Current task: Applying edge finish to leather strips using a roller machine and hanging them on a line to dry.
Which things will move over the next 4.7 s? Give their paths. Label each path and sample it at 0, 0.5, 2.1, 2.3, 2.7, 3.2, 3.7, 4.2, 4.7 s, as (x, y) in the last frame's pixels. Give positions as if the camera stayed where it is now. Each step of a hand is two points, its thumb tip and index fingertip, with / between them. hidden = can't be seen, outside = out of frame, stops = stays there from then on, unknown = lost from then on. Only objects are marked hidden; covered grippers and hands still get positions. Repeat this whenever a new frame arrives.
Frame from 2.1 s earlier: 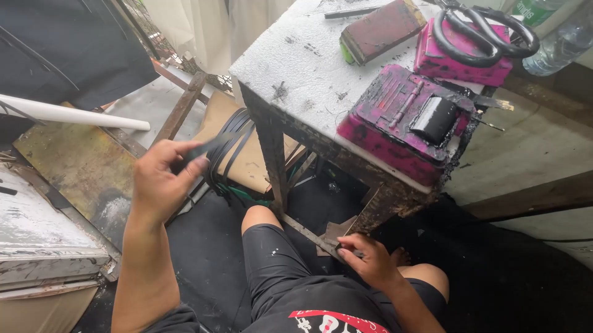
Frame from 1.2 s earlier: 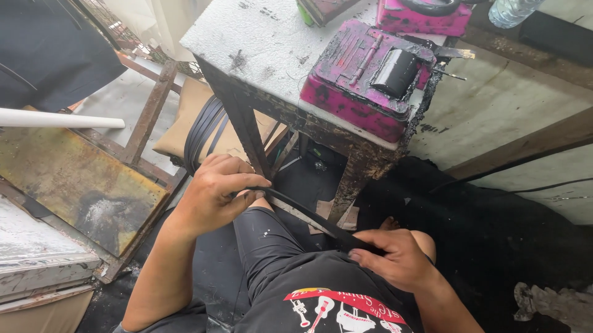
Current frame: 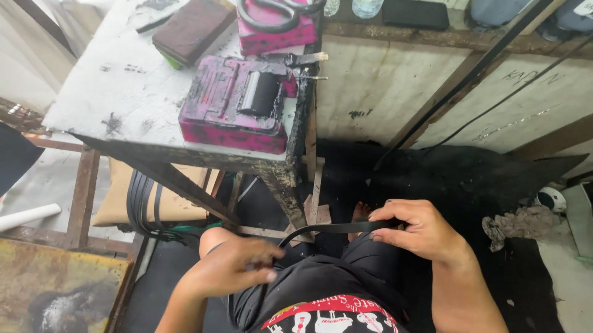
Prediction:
black leather strip: (310, 228) (332, 225) (307, 296) (251, 274) (217, 306) (255, 260) (309, 248) (288, 230) (246, 224)
left hand: (275, 276)/(282, 256) (277, 247)/(263, 259) (299, 290)/(319, 296) (284, 327)/(280, 320) outside/(105, 321) (119, 286)/(113, 293) (289, 256)/(292, 254) (206, 247)/(205, 236) (73, 236)/(75, 220)
right hand: (373, 237)/(370, 222) (414, 208)/(410, 200) (320, 308)/(318, 282) (292, 332)/(272, 260) (279, 298)/(270, 295) (346, 261)/(346, 261) (333, 246)/(335, 250) (381, 223)/(382, 227) (431, 229)/(431, 239)

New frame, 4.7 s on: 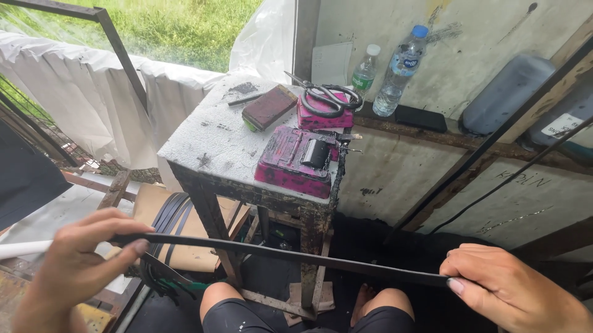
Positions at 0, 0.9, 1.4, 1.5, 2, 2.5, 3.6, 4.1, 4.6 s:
black leather strip: (292, 255) (229, 83) (294, 39) (293, 38) (281, 44) (270, 43) (132, 99) (187, 130) (248, 139)
left hand: (146, 245)/(151, 232) (117, 65)/(107, 57) (214, 62)/(213, 55) (219, 64)/(217, 56) (211, 65)/(208, 58) (192, 66)/(191, 59) (59, 106)/(50, 100) (149, 112)/(145, 102) (268, 146)/(271, 139)
right hand: (450, 281)/(450, 294) (412, 184)/(405, 176) (361, 141)/(371, 120) (353, 140)/(362, 120) (326, 144)/(335, 128) (324, 147)/(328, 130) (303, 143)/(299, 137) (300, 143)/(292, 142) (299, 147)/(293, 144)

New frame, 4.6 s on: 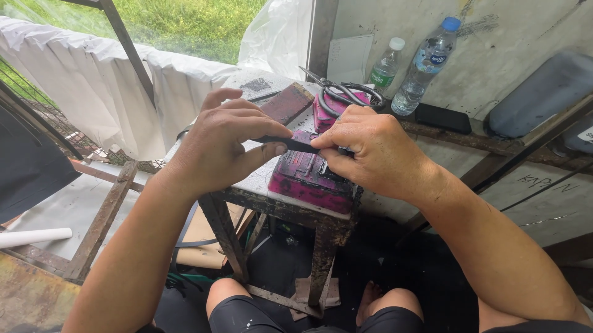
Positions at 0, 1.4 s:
black leather strip: (264, 140) (207, 135)
left hand: (286, 147)/(289, 140) (317, 159)/(324, 153)
right hand: (318, 149)/(313, 146) (375, 158)/(367, 163)

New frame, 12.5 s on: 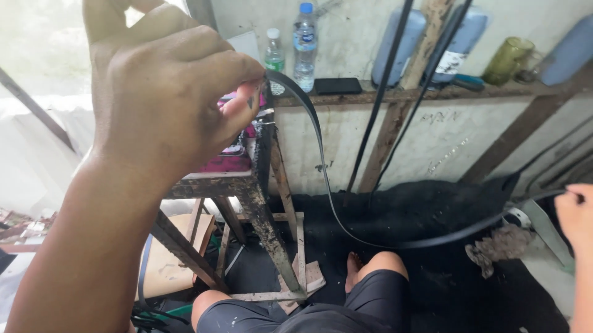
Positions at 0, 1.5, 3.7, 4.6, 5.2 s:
black leather strip: (357, 240) outside hidden hidden hidden
left hand: (241, 67)/(251, 88) outside outside unknown
right hand: (568, 196)/(569, 185) outside unknown

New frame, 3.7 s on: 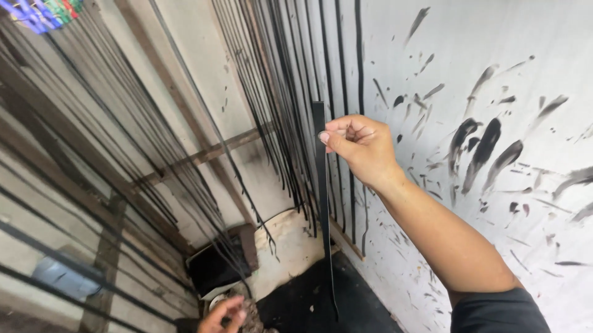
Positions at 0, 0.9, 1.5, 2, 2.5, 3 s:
black leather strip: (324, 213) (346, 125) (336, 115) (342, 101) stops
left hand: (242, 310)/(242, 299) outside outside outside outside outside
right hand: (325, 134)/(327, 130) (354, 43)/(356, 41) (342, 25)/(345, 22) (344, 6)/(347, 2) outside outside

